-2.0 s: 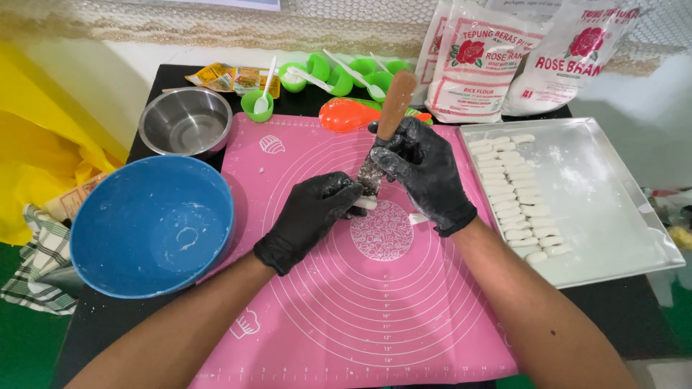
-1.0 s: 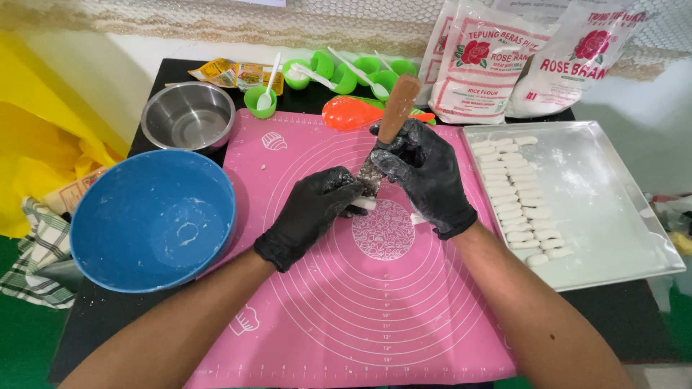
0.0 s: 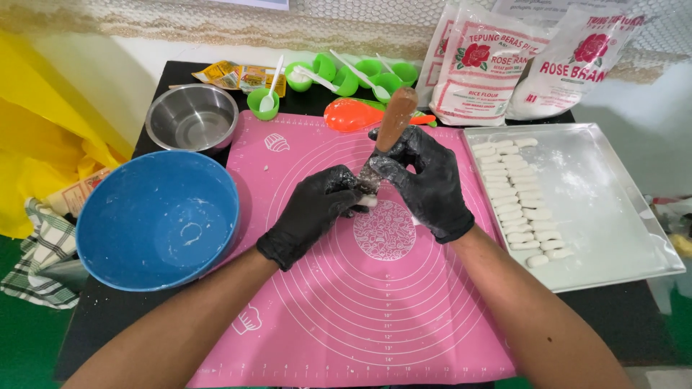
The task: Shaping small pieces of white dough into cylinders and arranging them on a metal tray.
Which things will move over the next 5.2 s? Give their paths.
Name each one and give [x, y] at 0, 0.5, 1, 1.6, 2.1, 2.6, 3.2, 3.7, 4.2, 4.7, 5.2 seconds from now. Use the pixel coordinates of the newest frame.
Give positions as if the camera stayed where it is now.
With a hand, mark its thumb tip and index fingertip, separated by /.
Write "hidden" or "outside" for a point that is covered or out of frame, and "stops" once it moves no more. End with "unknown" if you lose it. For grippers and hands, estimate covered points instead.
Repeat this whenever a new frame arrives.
metal scraper with wooden handle: [386, 142] [392, 141] [393, 142] [391, 144] [388, 150] [384, 152] [381, 156] [384, 155] [397, 140] [439, 105] [446, 153]
small white dough piece: [368, 201] [369, 192] [368, 193] [368, 191] [366, 192] hidden hidden hidden [365, 194] [363, 187] [356, 178]
left hand: [364, 193]/[364, 191] [370, 182]/[369, 183] [372, 183]/[372, 186] [376, 187]/[366, 186] [371, 184]/[369, 182] [370, 191]/[366, 188] [369, 196]/[362, 183] [369, 193]/[365, 182] [371, 184]/[365, 181] [366, 188]/[364, 178] [367, 181]/[361, 168]
right hand: [374, 159]/[381, 142] [375, 153]/[387, 131] [376, 157]/[388, 135] [378, 158]/[391, 135] [380, 163]/[394, 139] [374, 166]/[387, 142] [365, 170]/[378, 147] [377, 166]/[392, 144] [386, 153]/[398, 125] [425, 121]/[433, 112] [459, 158]/[452, 154]

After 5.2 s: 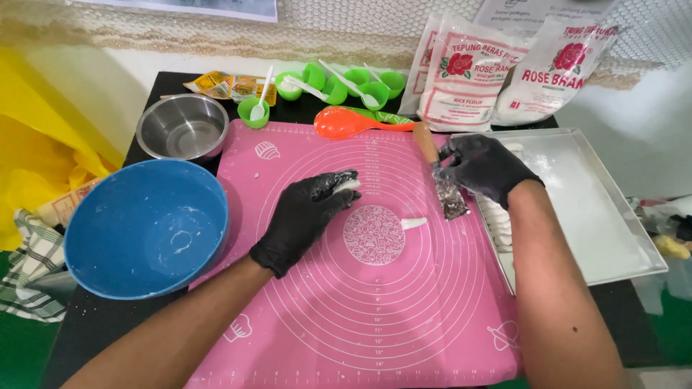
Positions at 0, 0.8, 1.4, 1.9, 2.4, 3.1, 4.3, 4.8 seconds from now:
small white dough piece: [347, 186] [351, 181] [351, 177] [356, 181] [357, 184] [345, 169] [348, 180] [340, 170]
left hand: [358, 188]/[352, 176] [339, 180]/[344, 177] [352, 186]/[355, 171] [354, 185]/[364, 177] [355, 189]/[363, 181] [341, 173]/[350, 164] [352, 185]/[356, 169] [342, 174]/[347, 160]
right hand: [448, 165]/[442, 161] [353, 188]/[357, 162] [360, 181]/[363, 160] [367, 190]/[372, 168] [355, 194]/[363, 167] [367, 175]/[371, 158] [351, 185]/[355, 165] [359, 173]/[364, 155]

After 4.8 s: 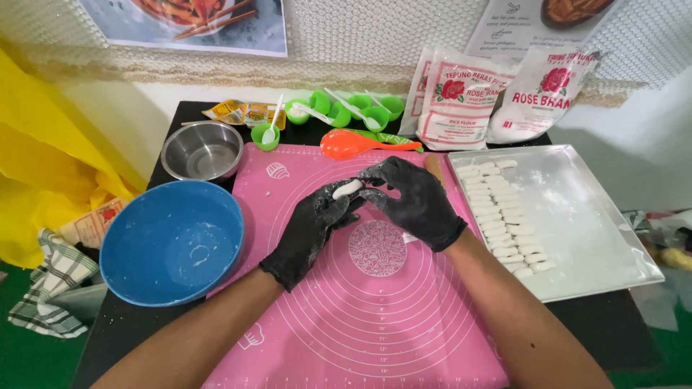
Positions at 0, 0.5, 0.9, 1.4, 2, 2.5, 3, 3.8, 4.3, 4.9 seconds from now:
small white dough piece: [347, 189] [352, 192] [354, 190] [354, 193] [354, 198] [356, 192] [353, 193] [359, 199] [351, 190] [353, 192]
left hand: [349, 193]/[354, 180] [354, 196]/[357, 183] [350, 196]/[357, 184] [335, 188]/[360, 182] [328, 184]/[361, 184] [325, 176]/[361, 182] [346, 199]/[358, 187] [348, 200]/[360, 193] [336, 191]/[353, 184] [342, 198]/[363, 187]
right hand: [364, 192]/[369, 175] [358, 196]/[368, 176] [360, 192]/[364, 176] [358, 194]/[362, 178] [357, 204]/[363, 185] [348, 197]/[355, 180] [352, 198]/[362, 181] [352, 208]/[361, 187] [363, 195]/[367, 176] [361, 195]/[359, 176]

